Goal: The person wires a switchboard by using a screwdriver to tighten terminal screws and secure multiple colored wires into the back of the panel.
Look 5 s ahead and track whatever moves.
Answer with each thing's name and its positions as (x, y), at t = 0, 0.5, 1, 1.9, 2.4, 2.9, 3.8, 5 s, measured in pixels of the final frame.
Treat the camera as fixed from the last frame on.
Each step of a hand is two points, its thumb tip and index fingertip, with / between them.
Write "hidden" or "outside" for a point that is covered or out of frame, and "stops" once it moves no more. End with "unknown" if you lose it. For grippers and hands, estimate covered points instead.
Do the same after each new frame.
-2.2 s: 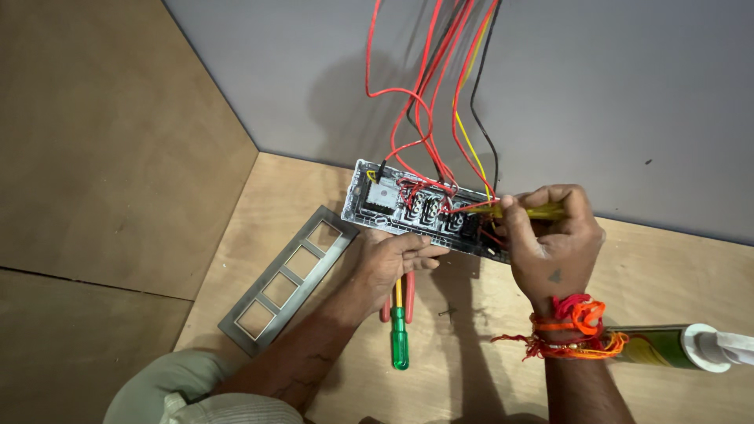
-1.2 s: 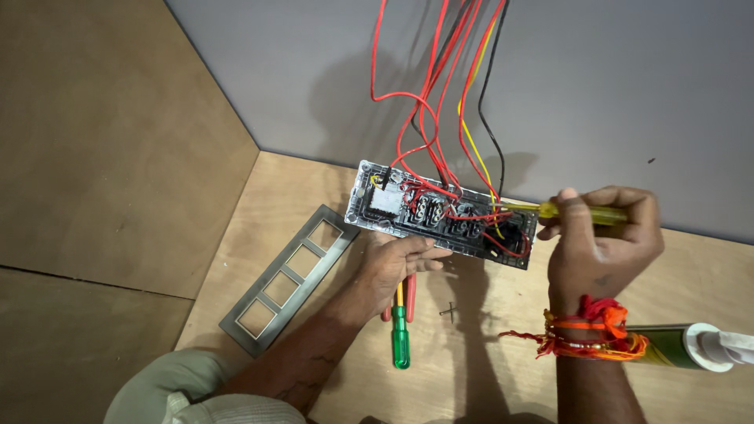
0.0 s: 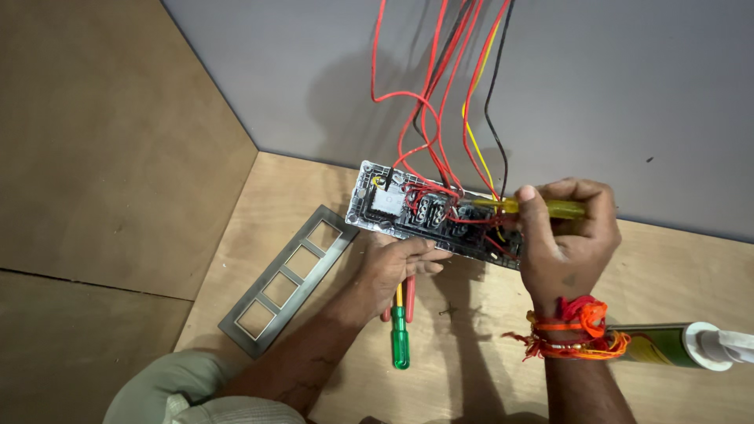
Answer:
black switchboard panel: (438, 213) (437, 214) (431, 212) (427, 199) (427, 197) (426, 197) (430, 199) (431, 200)
yellow tester screwdriver: (525, 206) (523, 205) (512, 215) (504, 212) (497, 206) (491, 208) (490, 208) (526, 203)
left hand: (428, 243)/(429, 226) (429, 242)/(432, 227) (425, 240)/(432, 241) (418, 224)/(426, 230) (417, 225)/(423, 224) (417, 224)/(425, 233) (418, 226)/(427, 232) (413, 219)/(422, 222)
right hand: (526, 192)/(546, 196) (528, 192)/(549, 195) (516, 198)/(531, 203) (506, 200)/(519, 201) (481, 207)/(517, 179) (474, 209)/(502, 180) (480, 213)/(502, 183) (519, 193)/(551, 187)

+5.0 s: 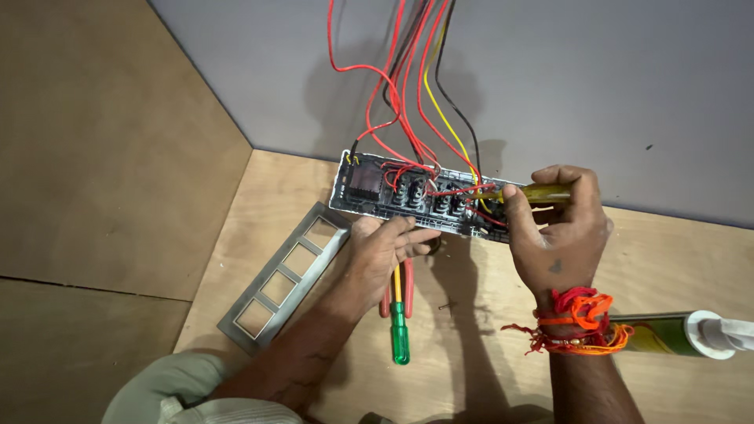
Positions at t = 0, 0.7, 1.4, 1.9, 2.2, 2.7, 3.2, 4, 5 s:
yellow tester screwdriver: (518, 194) (517, 192) (512, 199) (533, 193) (527, 189) (538, 200) (518, 193) (529, 196) (528, 196)
left hand: (409, 215)/(419, 218) (410, 217)/(417, 218) (410, 217)/(419, 223) (409, 218)/(417, 220) (408, 219)/(417, 226) (409, 220)/(422, 225) (408, 220)/(418, 226) (413, 223)/(425, 223) (416, 229)/(424, 240)
right hand: (511, 185)/(542, 178) (504, 185)/(535, 181) (504, 189)/(532, 184) (527, 182)/(556, 186) (518, 180)/(544, 184) (530, 189)/(556, 192) (511, 182)/(534, 189) (523, 183)/(546, 188) (520, 186)/(543, 190)

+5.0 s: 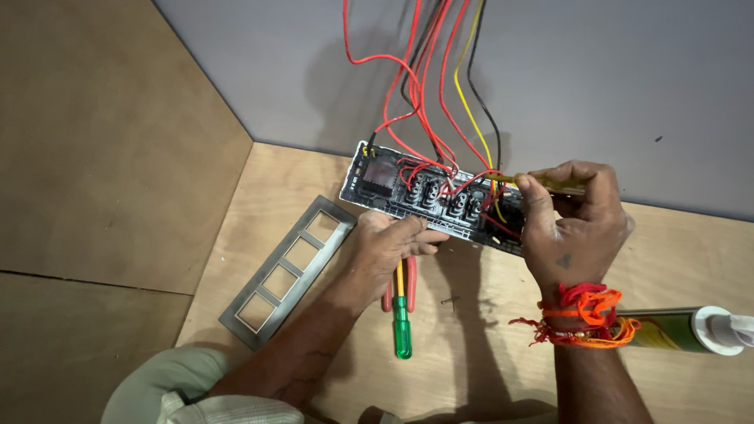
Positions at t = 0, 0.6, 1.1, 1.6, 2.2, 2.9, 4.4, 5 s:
yellow tester screwdriver: (537, 184) (536, 185) (550, 184) (549, 183) (560, 184) (548, 182) (526, 191) (519, 189)
left hand: (421, 220)/(429, 231) (424, 223)/(433, 231) (407, 209)/(416, 220) (409, 212)/(416, 223) (408, 214)/(415, 224) (411, 217)/(420, 228) (420, 222)/(427, 219) (419, 220)/(426, 229)
right hand: (529, 173)/(554, 178) (527, 175)/(553, 178) (544, 169)/(571, 175) (543, 169)/(572, 176) (561, 169)/(585, 177) (548, 169)/(568, 178) (523, 174)/(543, 183) (515, 173)/(535, 185)

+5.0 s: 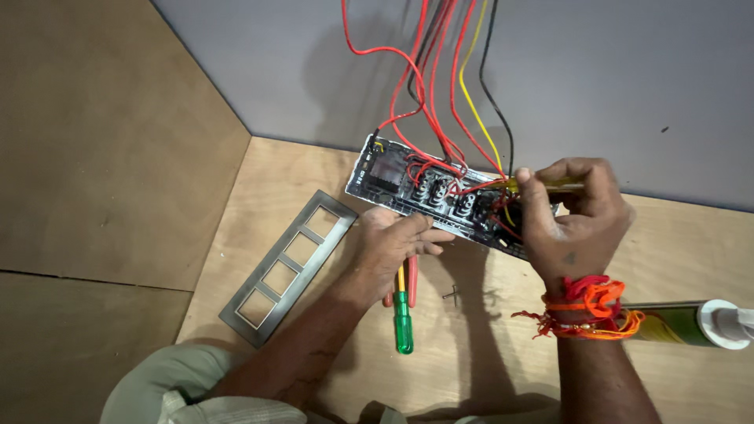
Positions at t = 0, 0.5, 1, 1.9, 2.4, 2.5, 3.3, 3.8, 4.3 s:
yellow tester screwdriver: (530, 185) (518, 191) (516, 186) (524, 185) (521, 186) (519, 187) (509, 187) stops
right hand: (526, 169)/(547, 181) (517, 177)/(534, 183) (515, 169)/(540, 175) (520, 164)/(541, 173) (518, 168)/(538, 178) (517, 167)/(537, 178) (503, 169)/(527, 177) (510, 166)/(535, 177) (503, 169)/(526, 181)

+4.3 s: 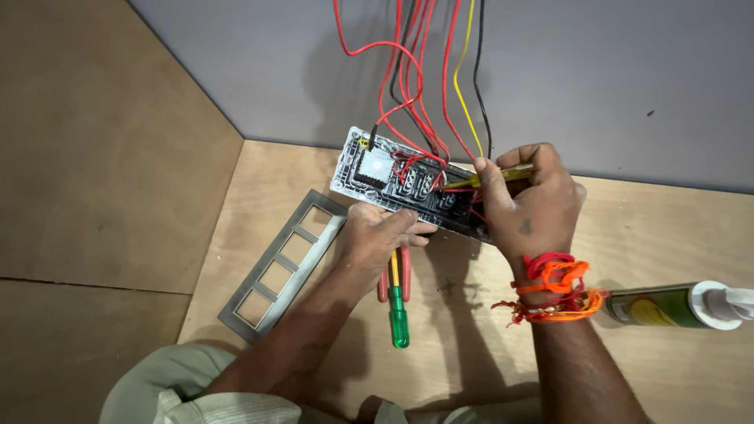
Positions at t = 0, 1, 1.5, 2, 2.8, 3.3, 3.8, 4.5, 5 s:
black switchboard panel: (423, 188) (413, 179) (411, 177) (411, 177) (417, 179) (418, 178) (419, 178) (425, 183) (429, 182)
yellow tester screwdriver: (490, 178) (466, 176) (467, 178) (460, 175) (462, 177) (469, 182) (468, 176) (463, 179) (498, 174)
left hand: (411, 214)/(418, 222) (411, 208)/(421, 208) (410, 207)/(421, 206) (412, 208)/(422, 213) (417, 210)/(422, 215) (416, 215)/(420, 227) (421, 209)/(431, 217) (422, 213)/(430, 213) (421, 212)/(428, 210)
right hand: (484, 160)/(508, 171) (459, 165)/(486, 167) (458, 164)/(490, 163) (442, 181)/(476, 154) (444, 180)/(478, 148) (462, 178)/(491, 170) (452, 174)/(487, 152) (444, 182)/(478, 140) (483, 169)/(518, 134)

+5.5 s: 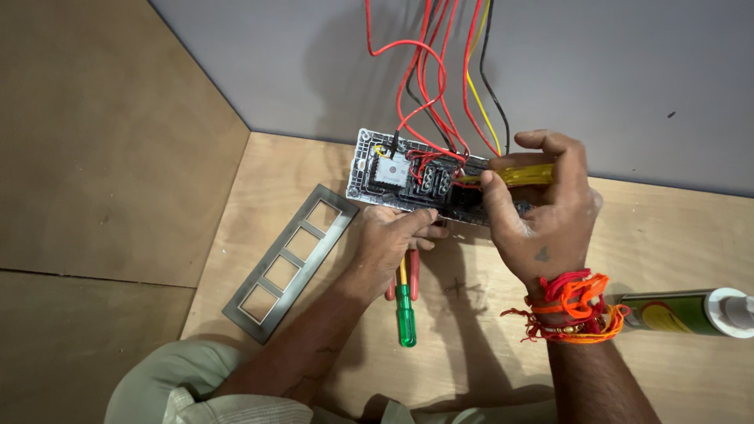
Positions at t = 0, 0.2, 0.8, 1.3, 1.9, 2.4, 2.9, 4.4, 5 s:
yellow tester screwdriver: (509, 177) (502, 178) (489, 180) (491, 180) (495, 177) (522, 166) (525, 176) (541, 170) (534, 172)
right hand: (492, 171)/(528, 138) (486, 175)/(517, 135) (469, 186)/(505, 138) (471, 182)/(507, 139) (474, 177)/(512, 154) (502, 162)/(545, 136) (509, 170)/(548, 145) (529, 166)/(569, 131) (514, 166)/(558, 145)

